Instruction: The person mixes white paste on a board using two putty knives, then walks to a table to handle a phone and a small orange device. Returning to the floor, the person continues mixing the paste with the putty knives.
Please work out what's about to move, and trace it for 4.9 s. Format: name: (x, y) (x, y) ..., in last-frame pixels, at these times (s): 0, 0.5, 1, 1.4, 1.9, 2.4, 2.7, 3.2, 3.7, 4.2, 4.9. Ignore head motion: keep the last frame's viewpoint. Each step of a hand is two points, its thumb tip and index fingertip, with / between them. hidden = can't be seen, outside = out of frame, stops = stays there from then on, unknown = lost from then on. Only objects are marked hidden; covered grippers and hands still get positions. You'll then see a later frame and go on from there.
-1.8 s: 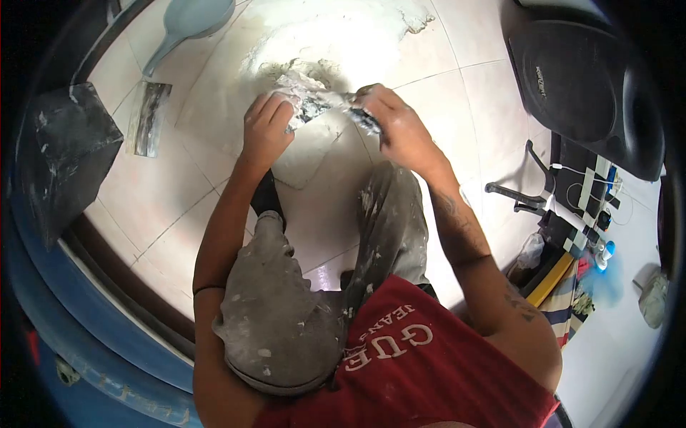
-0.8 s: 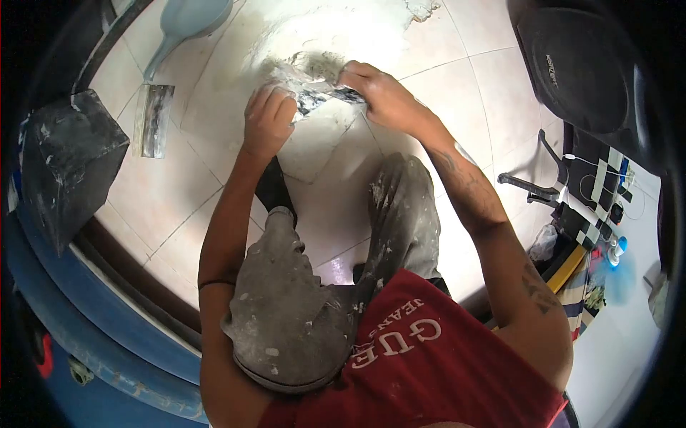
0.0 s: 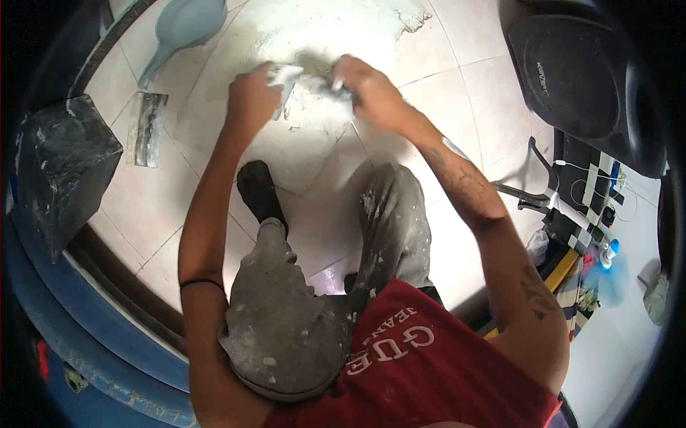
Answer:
wide metal putty knife with pale, paste-coated blade: (283, 86) (290, 93) (280, 194) (254, 198) (208, 134) (200, 119) (220, 126) (221, 141) (224, 141) (287, 184) (275, 106)
wide metal putty knife with dark grip: (327, 88) (322, 79) (306, 100) (290, 142) (277, 130) (276, 125) (278, 128) (276, 130) (291, 95) (323, 89) (317, 103)
left hand: (279, 86)/(275, 73) (289, 105)/(282, 89) (270, 192)/(277, 180) (239, 202)/(248, 184) (206, 142)/(205, 133) (186, 115)/(184, 109) (215, 135)/(206, 119) (217, 139)/(203, 124) (217, 140)/(210, 136) (285, 182)/(277, 159) (270, 116)/(262, 98)
right hand: (352, 91)/(335, 83) (327, 94)/(324, 61) (327, 110)/(324, 102) (273, 155)/(269, 148) (253, 145)/(251, 129) (255, 140)/(255, 124) (274, 137)/(274, 122) (275, 138)/(273, 123) (302, 112)/(294, 89) (325, 84)/(331, 71) (336, 118)/(333, 114)

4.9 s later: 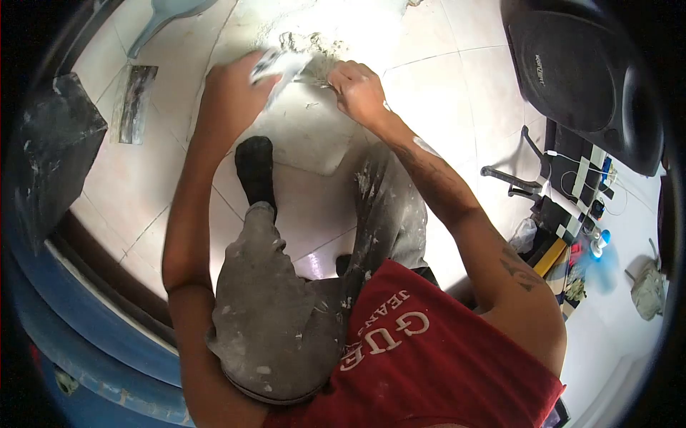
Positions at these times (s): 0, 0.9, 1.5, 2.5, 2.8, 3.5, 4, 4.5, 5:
wide metal putty knife with pale, paste-coated blade: (281, 68) (277, 93) (282, 150) stops
wide metal putty knife with dark grip: (322, 72) (348, 78) (334, 74) (326, 83) (331, 72) (329, 77) (323, 74) (319, 69) (316, 64)
left hand: (275, 78)/(267, 59) (269, 96)/(265, 86) (282, 148)/(269, 142) (284, 151)/(273, 145) (283, 149)/(268, 139) stops
right hand: (340, 88)/(338, 83) (365, 85)/(361, 77) (348, 89)/(334, 79) (329, 87)/(323, 83) (338, 79)/(331, 72) (330, 82)/(318, 74) (322, 79)/(317, 73) (329, 76)/(319, 66) (326, 75)/(315, 67)

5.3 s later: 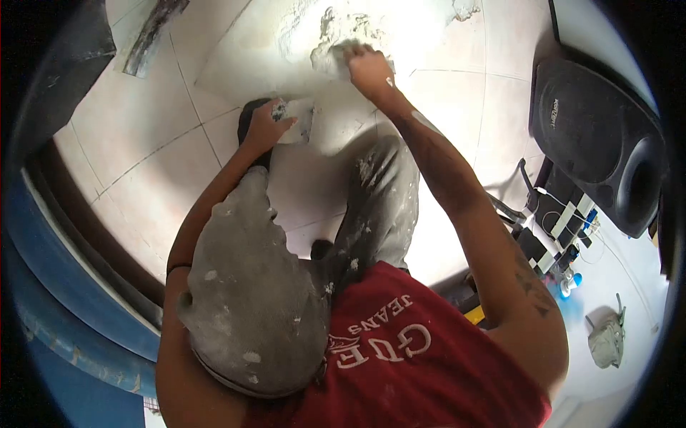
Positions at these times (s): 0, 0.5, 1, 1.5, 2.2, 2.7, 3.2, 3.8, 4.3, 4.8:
wide metal putty knife with pale, paste-coated blade: (295, 120) (293, 119) (293, 121) (293, 121) (295, 119) (297, 90) (360, 56) (344, 38) (359, 67) (320, 60)
wide metal putty knife with dark grip: (349, 55) (350, 55) (355, 48) (362, 48) (372, 34) (373, 43) (372, 56) (352, 60) (382, 45) (350, 92)
left hand: (294, 119)/(277, 98) (296, 115)/(279, 96) (294, 117)/(278, 100) (294, 121)/(279, 104) (298, 122)/(284, 105) (299, 89)/(289, 74) (354, 66)/(348, 49) (348, 50)/(336, 25) (354, 80)/(353, 55) (315, 55)/(326, 49)
right hand: (357, 60)/(344, 44) (354, 55)/(348, 44) (357, 52)/(350, 40) (360, 54)/(359, 44) (380, 50)/(371, 38) (395, 55)/(384, 42) (370, 69)/(377, 60) (349, 75)/(355, 65) (379, 61)/(392, 53) (379, 119)/(373, 102)

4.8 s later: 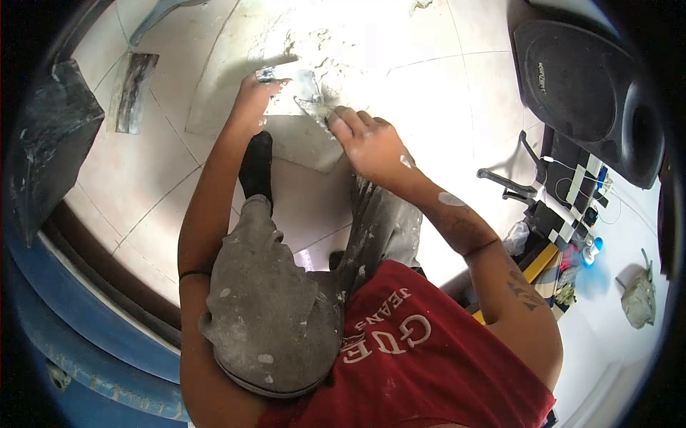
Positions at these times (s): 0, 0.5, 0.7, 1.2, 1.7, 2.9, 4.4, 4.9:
wide metal putty knife with pale, paste-coated blade: (287, 88) (295, 73) (308, 84) (308, 79) (300, 67) (279, 141) stops
wide metal putty knife with dark grip: (318, 113) (364, 63) (356, 100) (340, 70) (364, 50) (339, 57) (327, 61) (384, 57)
left hand: (280, 85)/(291, 75) (284, 84)/(282, 76) (285, 98)/(289, 88) (305, 94)/(299, 86) (292, 78)/(290, 61) (278, 140)/(266, 134) stops
right hand: (352, 132)/(342, 118) (391, 88)/(380, 64) (387, 118)/(372, 102) (370, 70)/(360, 65) (396, 60)/(387, 51) (353, 56)/(350, 55) (335, 58)/(330, 55) (386, 55)/(393, 46)

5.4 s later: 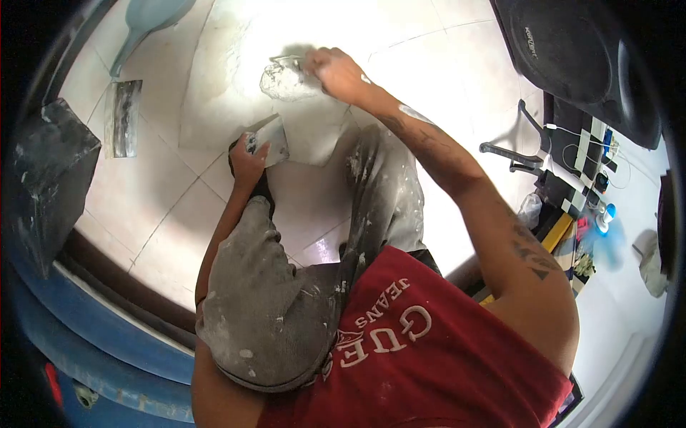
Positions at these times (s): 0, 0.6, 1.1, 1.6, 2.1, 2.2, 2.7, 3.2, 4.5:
wide metal putty knife with pale, paste-coated blade: (267, 141) (268, 142) (266, 144) (266, 143) (267, 145) (266, 144) (267, 143) (266, 144) (261, 88)
wide metal putty knife with dark grip: (296, 62) (320, 41) (334, 33) (313, 45) (303, 35) (313, 46) (300, 36) (301, 49) (329, 36)
left hand: (268, 142)/(255, 137) (267, 143)/(250, 134) (268, 144)/(249, 136) (266, 142)/(247, 134) (267, 140)/(251, 133) (268, 144)/(253, 136) (267, 144)/(254, 139) (268, 144)/(252, 136) (246, 98)/(256, 81)
right hand: (309, 77)/(306, 65) (327, 61)/(324, 58) (339, 53)/(333, 53) (307, 64)/(299, 63) (308, 64)/(305, 62) (314, 69)/(311, 67) (301, 58)/(301, 56) (304, 70)/(302, 68) (347, 43)/(324, 28)

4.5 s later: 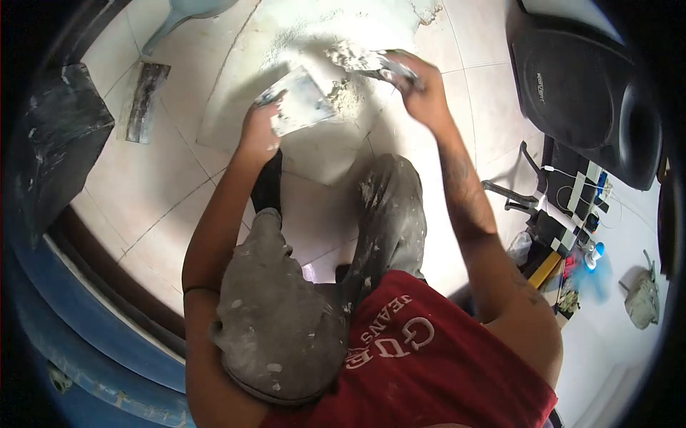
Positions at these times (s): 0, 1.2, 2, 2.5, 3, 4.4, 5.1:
wide metal putty knife with pale, paste-coated blade: (296, 102) (325, 83) (336, 76) (318, 72) (287, 160) stops
wide metal putty knife with dark grip: (377, 66) (349, 73) (376, 87) (382, 67) (383, 74) (339, 70) (323, 59)
left hand: (280, 108)/(292, 94) (326, 92)/(321, 91) (335, 69)/(333, 61) (309, 59)/(304, 55) (280, 156)/(277, 150) stops
right hand: (391, 76)/(375, 57) (351, 97)/(353, 81) (385, 111)/(378, 105) (396, 66)/(391, 60) (384, 69)/(390, 63) (349, 79)/(345, 81) (333, 69)/(330, 67)

